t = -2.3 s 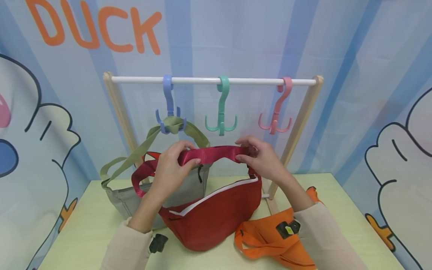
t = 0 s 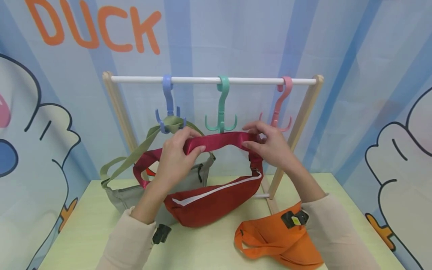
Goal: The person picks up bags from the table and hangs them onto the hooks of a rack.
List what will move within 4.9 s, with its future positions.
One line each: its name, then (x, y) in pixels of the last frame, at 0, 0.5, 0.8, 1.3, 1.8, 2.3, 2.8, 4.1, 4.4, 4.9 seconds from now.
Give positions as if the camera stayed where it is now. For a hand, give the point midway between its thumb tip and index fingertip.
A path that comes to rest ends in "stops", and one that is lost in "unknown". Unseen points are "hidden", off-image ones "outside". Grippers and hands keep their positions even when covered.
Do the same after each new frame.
left hand: (203, 142) (205, 139) (207, 136) (210, 131) (211, 126) (211, 123) (210, 119) (210, 113) unknown
right hand: (241, 137) (242, 134) (243, 132) (246, 127) (247, 122) (247, 120) (247, 117) (248, 111) stops

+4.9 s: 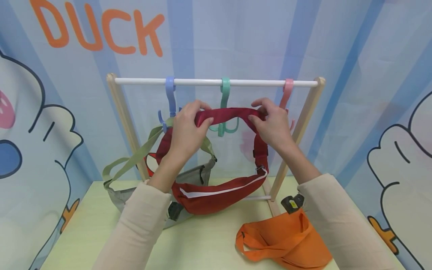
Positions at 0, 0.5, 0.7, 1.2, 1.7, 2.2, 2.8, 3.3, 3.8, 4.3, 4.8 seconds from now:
left hand: (211, 116) (211, 117) (211, 118) (210, 120) (210, 121) (210, 125) (209, 128) (209, 128) (210, 129) stops
right hand: (248, 113) (247, 114) (247, 114) (247, 117) (246, 118) (244, 121) (243, 124) (244, 125) (243, 126) (243, 128) (243, 131)

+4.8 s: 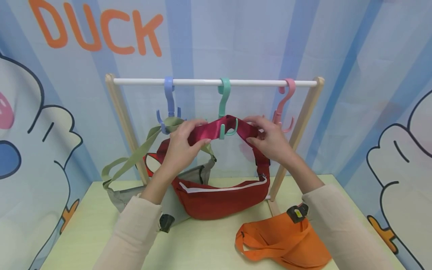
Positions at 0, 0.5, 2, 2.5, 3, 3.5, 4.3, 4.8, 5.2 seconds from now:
left hand: (209, 132) (209, 133) (208, 136) (209, 137) (208, 142) (208, 146) (209, 153) (210, 157) (212, 162)
right hand: (242, 131) (242, 133) (242, 134) (243, 134) (246, 138) (247, 141) (249, 148) (249, 151) (249, 154)

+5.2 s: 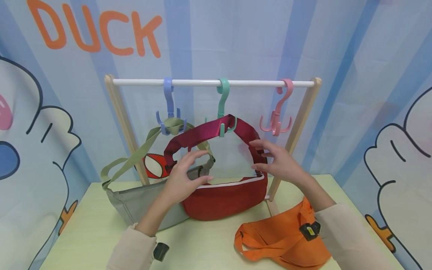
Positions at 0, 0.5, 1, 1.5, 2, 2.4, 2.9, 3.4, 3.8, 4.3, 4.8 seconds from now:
left hand: (211, 162) (215, 169) (218, 176) (223, 186) (228, 198) (231, 206) (240, 216) (245, 225) (251, 228) (257, 235) (257, 239)
right hand: (248, 154) (249, 157) (251, 162) (254, 171) (261, 182) (265, 191) (270, 199) (275, 211) (280, 219) (286, 223) (288, 230)

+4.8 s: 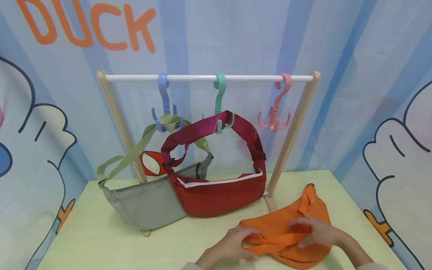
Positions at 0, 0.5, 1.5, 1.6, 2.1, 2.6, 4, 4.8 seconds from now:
left hand: (256, 236) (254, 239) (259, 238) (260, 238) (258, 234) (255, 227) (253, 216) (251, 209)
right hand: (287, 226) (286, 228) (286, 226) (286, 225) (287, 222) (286, 218) (289, 212) (292, 207)

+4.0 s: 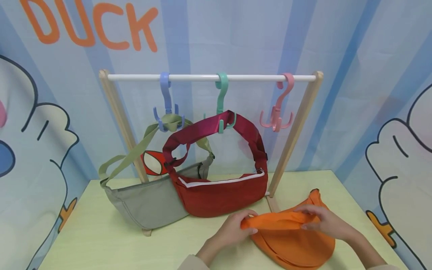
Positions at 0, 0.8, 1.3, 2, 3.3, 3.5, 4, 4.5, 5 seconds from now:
left hand: (254, 216) (253, 209) (252, 207) (251, 204) (251, 198) (251, 196) (248, 193) (248, 190) (248, 188)
right hand: (290, 212) (293, 207) (295, 205) (295, 202) (299, 194) (301, 192) (303, 187) (303, 185) (304, 183)

